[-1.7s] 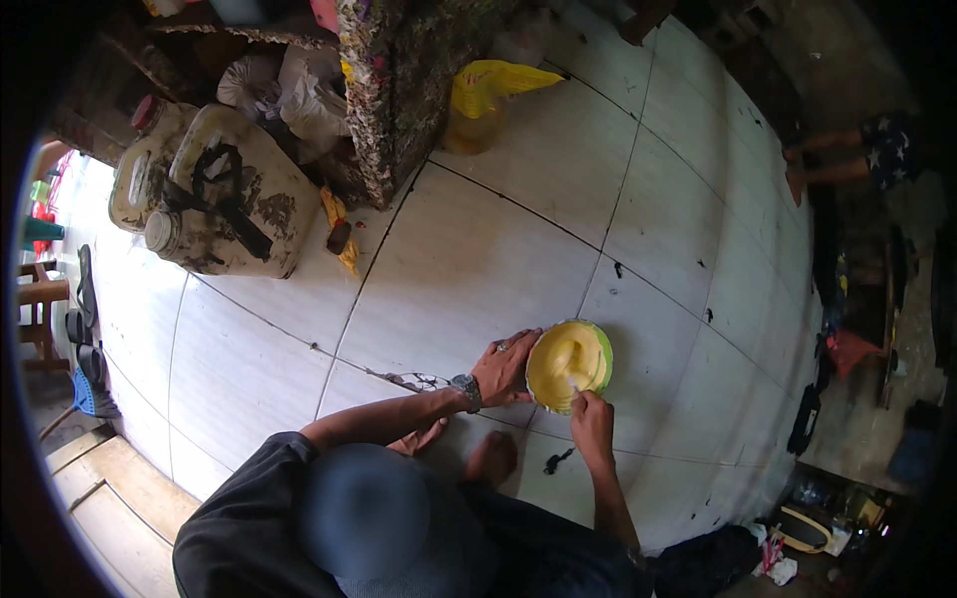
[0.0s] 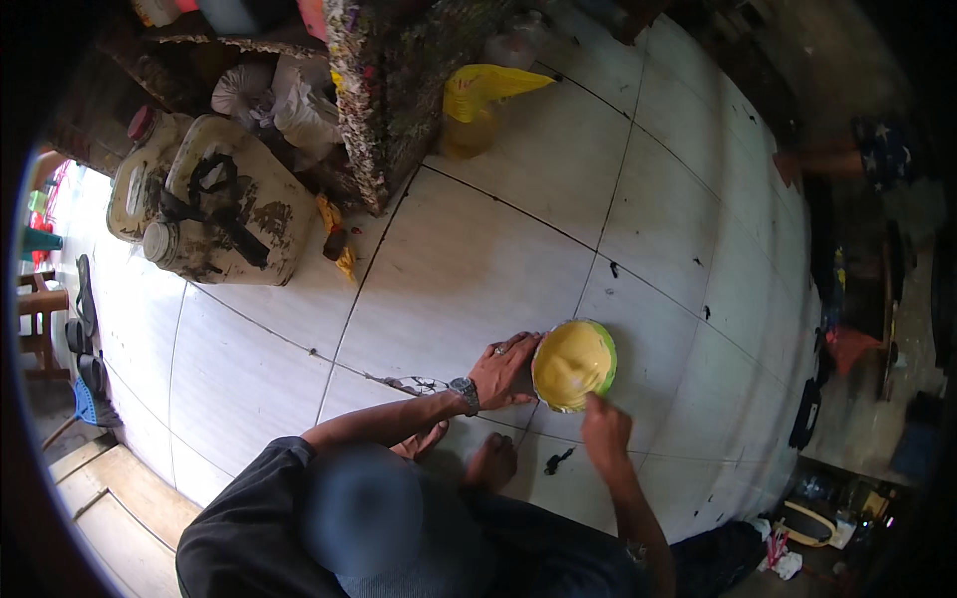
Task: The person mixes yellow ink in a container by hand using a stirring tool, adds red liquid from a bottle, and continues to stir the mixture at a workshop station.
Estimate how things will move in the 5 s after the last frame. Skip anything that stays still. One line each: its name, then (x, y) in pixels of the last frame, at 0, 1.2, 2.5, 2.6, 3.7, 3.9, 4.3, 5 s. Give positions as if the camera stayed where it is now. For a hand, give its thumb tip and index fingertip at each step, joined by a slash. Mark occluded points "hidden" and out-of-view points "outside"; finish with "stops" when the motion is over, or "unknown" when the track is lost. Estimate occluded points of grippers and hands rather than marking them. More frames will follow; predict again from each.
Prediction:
green bowl of yellow ink: (574, 365) (580, 382) (582, 382) (578, 377) (586, 386) (583, 386) (583, 389) (580, 396)
small stirring spoon: (582, 384) (604, 394) (573, 418) (599, 394) (595, 426) (600, 390) (574, 430) (578, 422)
left hand: (529, 402)/(538, 340) (540, 413)/(553, 350) (546, 407)/(556, 354) (543, 409)/(552, 352) (546, 414)/(556, 356) (541, 417)/(551, 358) (557, 426)/(557, 364) (543, 430)/(550, 368)
right hand: (592, 407)/(594, 405) (598, 420)/(601, 416) (575, 436)/(579, 434) (599, 419)/(602, 420) (602, 449)/(604, 439) (611, 411)/(609, 394) (590, 444)/(585, 446) (592, 433)/(592, 435)

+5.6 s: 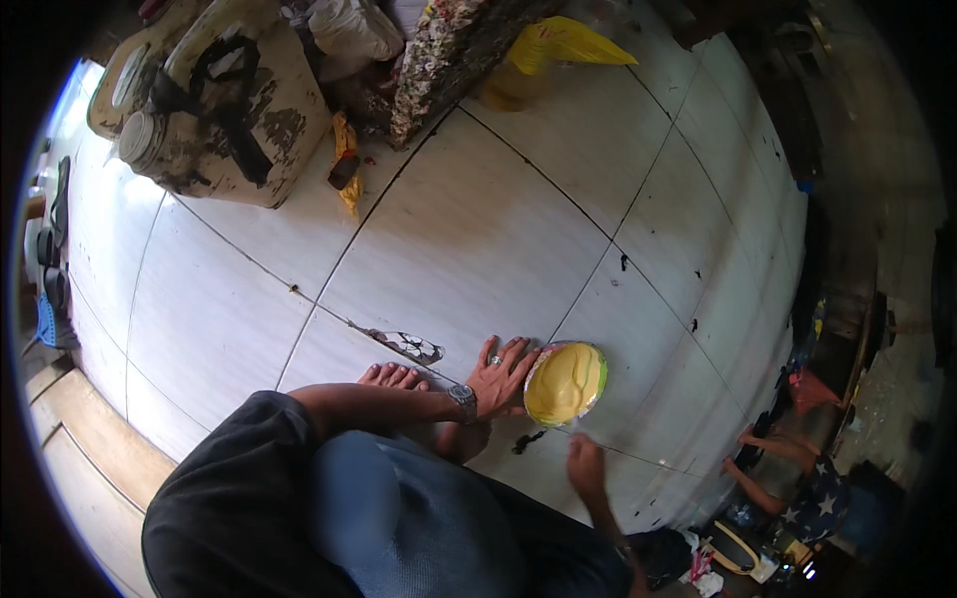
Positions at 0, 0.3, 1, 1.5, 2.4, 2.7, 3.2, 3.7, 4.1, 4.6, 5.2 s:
green bowl of yellow ink: (565, 384) (559, 377) (546, 343) (517, 305) stops
small stirring spoon: (576, 417) (570, 398) (534, 359) (516, 325) (537, 354) (529, 355) (530, 324) (531, 319) (517, 329) (537, 330) (534, 325)
small dark red-brown pigment bottle: (344, 170) (344, 170) (344, 170) (329, 171) (495, 320) (498, 322) (390, 204) (331, 173) stops
left hand: (520, 410)/(530, 347) (520, 404)/(526, 345) (506, 356)/(518, 310) (337, 172)/(316, 171) (502, 310)/(480, 308) (498, 318)/(491, 311) (392, 206)/(381, 207) (325, 183)/(319, 171) (452, 331)/(463, 276) (469, 338)/(474, 267) (470, 339)/(474, 267)
right hand: (568, 437)/(566, 430) (571, 415)/(566, 415) (544, 379)/(538, 382) (528, 346)/(527, 350) (538, 388)/(542, 384) (529, 386)/(536, 381) (541, 353)/(541, 355) (545, 347)/(545, 341) (534, 354)/(538, 351) (533, 353)/(533, 349) (532, 336)/(532, 351)

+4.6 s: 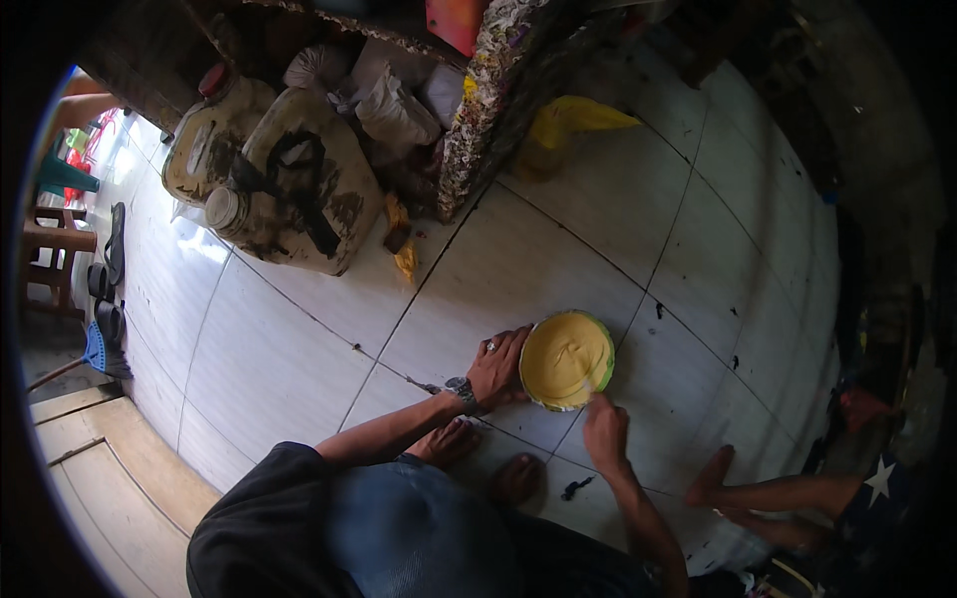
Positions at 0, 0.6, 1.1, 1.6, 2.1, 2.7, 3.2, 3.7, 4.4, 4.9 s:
green bowl of yellow ink: (567, 360) (568, 359) (568, 361) (572, 359) (576, 355) (584, 367) (584, 366) (588, 363) (597, 374) (595, 372)
small stirring spoon: (589, 383) (586, 379) (569, 379) (585, 373) (566, 372) (595, 407) (601, 372) (606, 376) (616, 404) (626, 378)
left hand: (526, 392)/(530, 327) (527, 393)/(530, 327) (530, 394)/(532, 329) (532, 394)/(533, 329) (536, 396)/(532, 330) (545, 401)/(545, 338) (545, 403)/(547, 341) (551, 400)/(547, 336) (560, 407)/(563, 342) (556, 409)/(562, 342)
right hand: (585, 404)/(585, 400) (584, 388)/(584, 402) (582, 386)/(582, 399) (594, 385)/(595, 389) (591, 392)/(594, 393) (601, 417)/(596, 414) (597, 391)/(592, 398) (601, 398)/(603, 389) (609, 416)/(609, 420) (610, 406)/(614, 410)

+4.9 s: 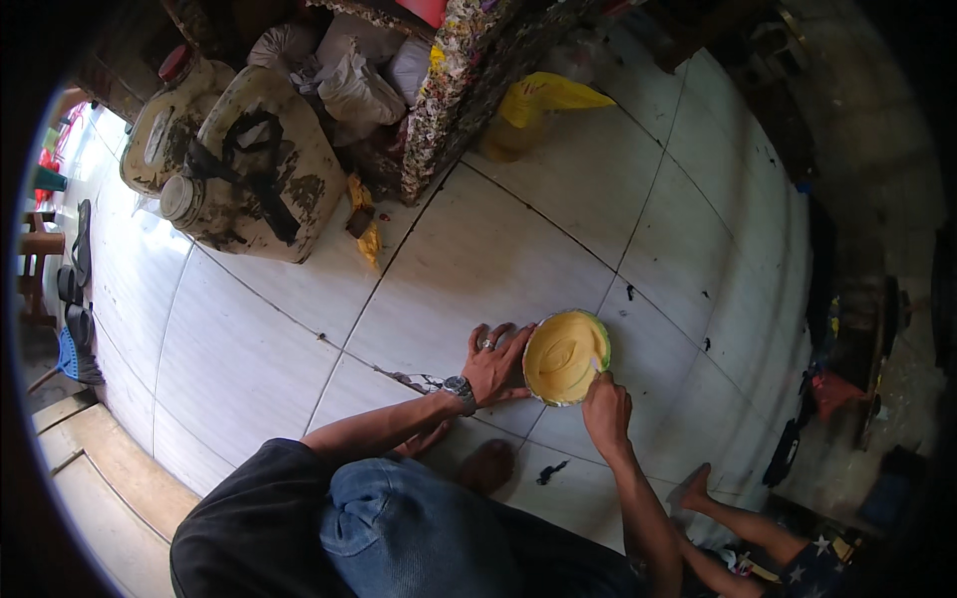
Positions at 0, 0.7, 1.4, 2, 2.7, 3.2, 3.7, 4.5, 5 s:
small stirring spoon: (598, 363) (539, 352) (607, 360) (604, 374) (602, 370) (596, 374) (567, 395) (552, 379) (585, 377)
left hand: (528, 395)/(532, 327) (528, 387)/(532, 324) (541, 395)/(537, 328) (543, 399)/(538, 331) (542, 396)/(539, 332) (539, 397)/(540, 329) (537, 394)/(534, 326) (535, 396)/(535, 332) (358, 227)/(355, 214)
right hand: (583, 391)/(587, 395) (557, 374)/(558, 358) (612, 391)/(610, 395) (592, 392)/(587, 401) (594, 385)/(593, 395) (591, 383)/(593, 395) (581, 392)/(579, 401) (566, 389)/(555, 399) (589, 389)/(592, 394)

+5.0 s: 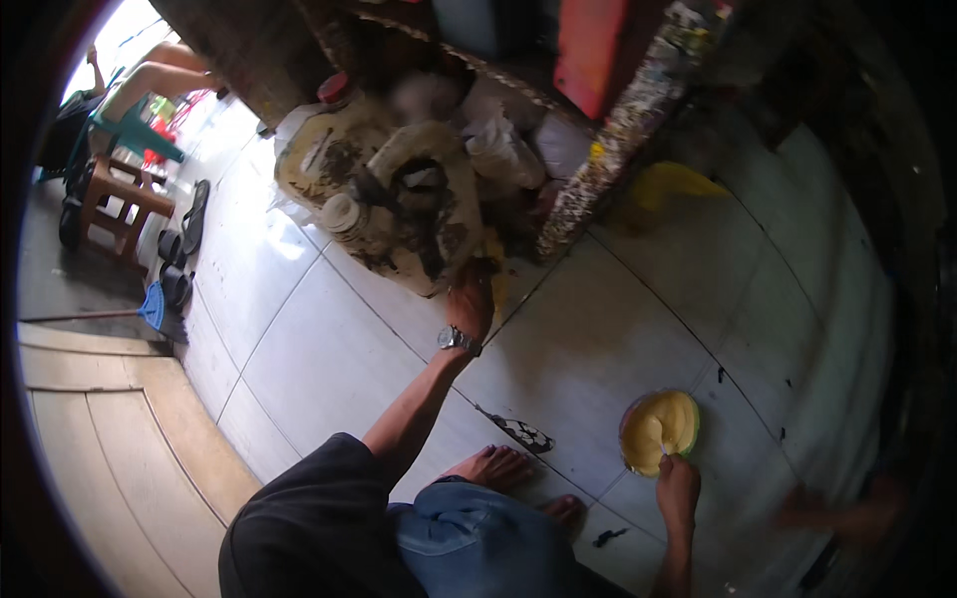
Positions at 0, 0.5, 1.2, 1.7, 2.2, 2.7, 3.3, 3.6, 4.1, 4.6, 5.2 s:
small stirring spoon: (664, 447) (676, 449) (667, 461) (666, 464) (663, 464) (673, 465) (669, 461) (670, 461) (667, 463) (656, 461) (669, 463)
small dark red-brown pigment bottle: (484, 268) (542, 320) (660, 423) (652, 432) (641, 419) (501, 262) (506, 264) (557, 307) (663, 417) (652, 415) (509, 279)
left hand: (483, 275)/(481, 263) (523, 317)/(531, 311) (642, 426)/(649, 419) (652, 431)/(638, 421) (640, 419)/(628, 411) (496, 267)/(499, 258) (502, 285)/(511, 280) (540, 299)/(545, 305) (658, 406)/(645, 408) (652, 407)/(642, 411) (488, 292)/(494, 276)
right hand: (666, 458)/(667, 464) (680, 465)/(679, 469) (661, 482)/(662, 482) (655, 486)/(660, 486) (656, 484)/(660, 483) (669, 479)/(670, 480) (666, 478)/(666, 479) (665, 479)/(666, 479) (657, 484)/(661, 484) (651, 479)/(655, 479) (664, 471)/(667, 471)

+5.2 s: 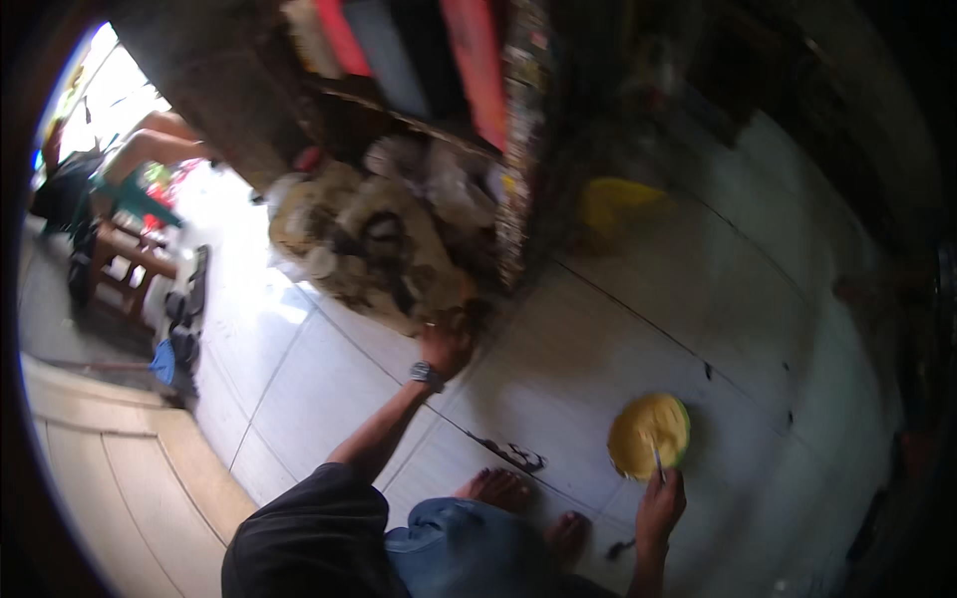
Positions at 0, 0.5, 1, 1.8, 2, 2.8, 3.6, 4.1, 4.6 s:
small stirring spoon: (658, 462) (644, 449) (648, 457) (659, 449) (651, 448) (646, 441) (684, 445) (639, 467) (632, 466)
left hand: (458, 331)/(461, 315) (559, 451)/(573, 413) (598, 471)/(605, 408) (605, 469)/(608, 409) (603, 466)/(608, 408) (601, 469)/(604, 407) (610, 473)/(610, 409) stops
right hand: (654, 470)/(658, 471) (651, 468)/(654, 462) (650, 465)/(650, 472) (644, 460)/(645, 471) (653, 453)/(651, 463) (650, 453)/(651, 464) (689, 466)/(691, 461) (653, 481)/(654, 482) (641, 476)/(643, 473)

